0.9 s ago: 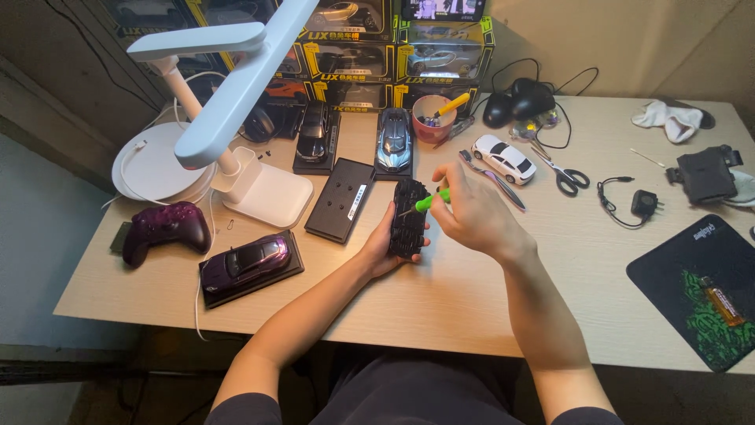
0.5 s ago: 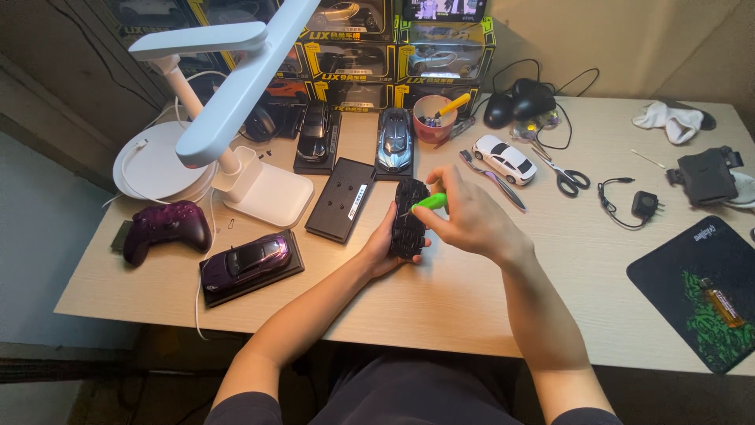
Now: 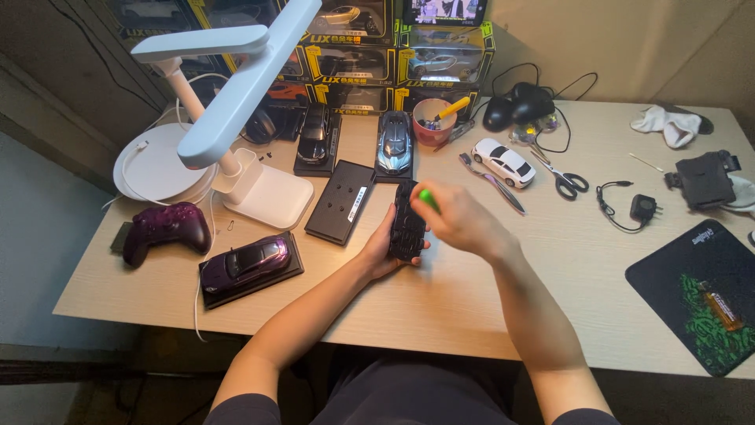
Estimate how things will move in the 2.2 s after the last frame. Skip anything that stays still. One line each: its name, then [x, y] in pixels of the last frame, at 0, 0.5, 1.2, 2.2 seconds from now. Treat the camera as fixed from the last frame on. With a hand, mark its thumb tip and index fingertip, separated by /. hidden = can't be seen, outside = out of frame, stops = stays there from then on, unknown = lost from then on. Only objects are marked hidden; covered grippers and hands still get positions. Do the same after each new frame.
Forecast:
green-handled screwdriver: [427, 199] [406, 216] [407, 217] [462, 187]
right hand: [416, 203]/[413, 204] [402, 216]/[408, 217] [408, 218]/[413, 220] [462, 191]/[472, 202]

